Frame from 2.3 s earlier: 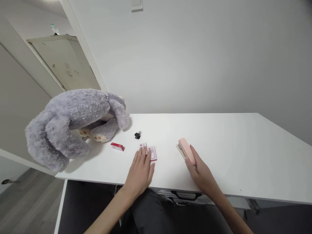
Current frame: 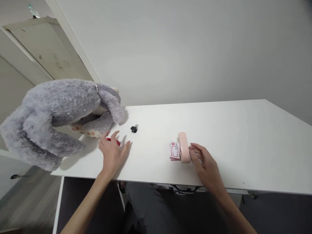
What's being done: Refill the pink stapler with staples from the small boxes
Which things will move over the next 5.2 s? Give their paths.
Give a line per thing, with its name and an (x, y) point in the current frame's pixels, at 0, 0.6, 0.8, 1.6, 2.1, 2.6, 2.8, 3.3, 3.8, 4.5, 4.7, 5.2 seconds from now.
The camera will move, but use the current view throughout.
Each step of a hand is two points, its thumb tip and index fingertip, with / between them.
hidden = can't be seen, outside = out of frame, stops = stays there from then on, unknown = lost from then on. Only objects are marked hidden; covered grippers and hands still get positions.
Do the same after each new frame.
pink stapler: (184, 147) (184, 147) (184, 147) (184, 147) (184, 147) (184, 147) (184, 147) (184, 147) (184, 147) (184, 147) (191, 147) (223, 138)
red and white staple box: (113, 141) (141, 149) (160, 149) (174, 150) (175, 149) (175, 149) (175, 149) (175, 149) (175, 149) (176, 149) (182, 150) (216, 143)
red and white staple box: (175, 150) (175, 150) (175, 150) (175, 150) (175, 150) (175, 150) (175, 150) (175, 150) (175, 150) (176, 159) (183, 158) (214, 148)
red and white staple box: (175, 157) (175, 157) (175, 157) (175, 157) (175, 157) (175, 157) (175, 157) (175, 157) (175, 157) (175, 161) (183, 161) (213, 151)
black binder clips: (134, 129) (134, 129) (134, 129) (134, 129) (134, 129) (137, 129) (151, 132) (174, 136) (175, 139) (174, 139) (175, 141) (204, 133)
left hand: (129, 142)/(121, 132) (146, 152)/(141, 147) (165, 155)/(161, 144) (178, 164)/(171, 137) (176, 161)/(168, 136) (139, 139)/(139, 126) (147, 143)/(152, 128) (168, 144)/(175, 131) (145, 139)/(148, 134) (127, 134)/(129, 132) stops
right hand: (192, 151)/(191, 146) (191, 152)/(190, 146) (192, 151)/(191, 146) (191, 151)/(190, 145) (192, 151)/(190, 146) (191, 151)/(190, 146) (191, 151)/(190, 146) (191, 151)/(190, 145) (198, 158)/(194, 153) (145, 143)/(153, 133) (153, 144)/(159, 133) (183, 138)/(186, 129)

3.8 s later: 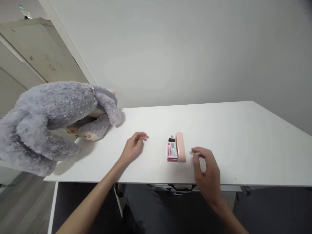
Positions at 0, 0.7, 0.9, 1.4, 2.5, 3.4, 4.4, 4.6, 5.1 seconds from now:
pink stapler: (180, 147) (181, 147) (187, 147) (216, 137) (244, 131) stops
red and white staple box: (172, 150) (173, 150) (179, 150) (211, 142) (236, 134) stops
red and white staple box: (172, 159) (173, 159) (180, 159) (209, 147) (232, 138) stops
red and white staple box: (172, 161) (173, 162) (179, 161) (208, 150) (230, 140) stops
black binder clips: (172, 139) (171, 140) (171, 141) (199, 134) (224, 127) stops
left hand: (143, 140)/(146, 136) (124, 136)/(126, 134) (124, 136)/(126, 134) (124, 136)/(126, 134) (125, 135)/(127, 133) (151, 150)/(150, 140) (150, 151)/(150, 143) unknown
right hand: (194, 157)/(190, 153) (143, 144)/(150, 135) (150, 145)/(156, 135) (180, 139)/(183, 130) (198, 132)/(199, 125) (181, 150)/(181, 138) stops

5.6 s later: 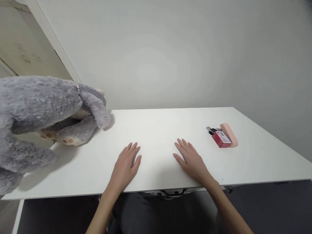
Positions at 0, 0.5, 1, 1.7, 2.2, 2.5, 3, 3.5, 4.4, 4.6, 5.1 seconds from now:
pink stapler: (230, 135) (230, 135) (230, 135) (230, 135) (230, 135) (230, 135) (230, 135) (224, 134) (215, 132) (209, 132) (185, 135)
red and white staple box: (223, 138) (223, 138) (223, 138) (223, 138) (223, 138) (223, 138) (223, 138) (218, 137) (210, 137) (205, 137) (181, 141)
red and white staple box: (220, 142) (220, 142) (220, 142) (220, 142) (220, 142) (220, 142) (220, 142) (215, 141) (207, 141) (201, 141) (178, 145)
red and white staple box: (218, 144) (218, 144) (218, 144) (218, 144) (218, 144) (218, 144) (218, 144) (213, 144) (206, 144) (200, 144) (177, 147)
black binder clips: (212, 131) (212, 131) (212, 131) (212, 131) (212, 131) (212, 131) (212, 131) (208, 131) (202, 130) (196, 130) (173, 133)
right hand: (175, 154)/(174, 144) (175, 154)/(174, 144) (175, 155)/(174, 144) (175, 154)/(174, 144) (175, 155)/(175, 144) (175, 155)/(174, 145) (215, 156)/(213, 146) unknown

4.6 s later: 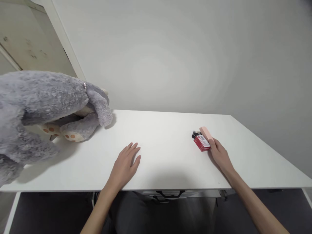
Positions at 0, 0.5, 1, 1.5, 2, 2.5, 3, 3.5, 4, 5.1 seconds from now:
pink stapler: (208, 136) (185, 138) (163, 143) stops
red and white staple box: (203, 141) (180, 143) (154, 146) (154, 147) (154, 147) (119, 139) (108, 145) (111, 150) hidden (108, 148)
red and white staple box: (200, 145) (177, 147) (155, 155) (155, 155) (154, 155) (122, 145) (116, 142) (117, 144) (120, 146) (116, 143)
red and white staple box: (199, 148) (176, 149) (155, 157) (155, 157) (155, 156) (125, 147) (124, 138) (120, 136) stops
black binder clips: (195, 135) (173, 136) (153, 137) (154, 138) (154, 138) (154, 138) (154, 138) (154, 138) (154, 138) (124, 131)
left hand: (140, 157)/(141, 149) (140, 157)/(141, 149) (140, 157)/(141, 150) (147, 161)/(145, 146) (154, 157)/(148, 138) (124, 148)/(114, 138) (114, 149)/(105, 139) (119, 153)/(116, 140) (124, 146)/(123, 136) (138, 139)/(132, 127)
right hand: (211, 139)/(207, 138) (187, 140)/(183, 139) (168, 145)/(166, 141) (166, 130)/(163, 128) (164, 128)/(162, 126) (164, 129)/(162, 127) (164, 130)/(162, 127) (164, 130)/(162, 128) (164, 129)/(162, 127) (164, 127)/(160, 127)

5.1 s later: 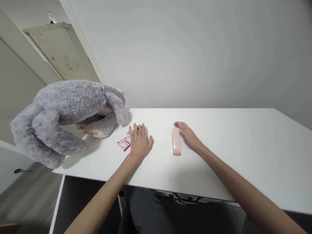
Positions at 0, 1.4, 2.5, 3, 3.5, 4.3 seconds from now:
pink stapler: (176, 140) (168, 135) (169, 136) (167, 138) (168, 136) (153, 126)
left hand: (151, 136)/(145, 124) (168, 141)/(166, 139) (163, 143)/(168, 142) (163, 143)/(166, 142) (145, 135)/(143, 136) (148, 135)/(146, 142)
right hand: (179, 125)/(174, 124) (168, 136)/(165, 132) (170, 134)/(165, 132) (168, 138)/(162, 135) (167, 136)/(165, 132) (152, 127)/(155, 123)

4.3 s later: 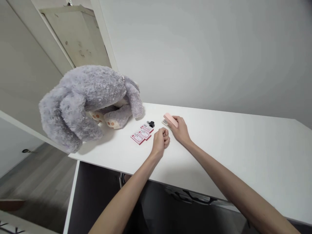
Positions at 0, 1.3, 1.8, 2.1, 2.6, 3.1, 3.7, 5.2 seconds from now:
pink stapler: (171, 121) (158, 114) stops
red and white staple box: (137, 138) (137, 138) (138, 138) (136, 137) (166, 128) (171, 128) (169, 125) (171, 126)
strip of metal staples: hidden hidden (179, 132) (179, 132) (178, 131) (178, 131) (181, 124) hidden
left hand: (167, 129)/(164, 136) (165, 127)/(174, 132) (144, 142)/(137, 132) (142, 141)/(130, 131) (171, 136)/(161, 122) (170, 126)/(167, 122) (167, 123)/(164, 125) (171, 127)/(168, 119)
right hand: (169, 121)/(171, 118) (177, 131)/(174, 130) (179, 127)/(176, 128) (175, 131)/(172, 132) (179, 131)/(173, 130) (180, 129)/(171, 132) (183, 123)/(176, 124) (181, 125)/(176, 125)

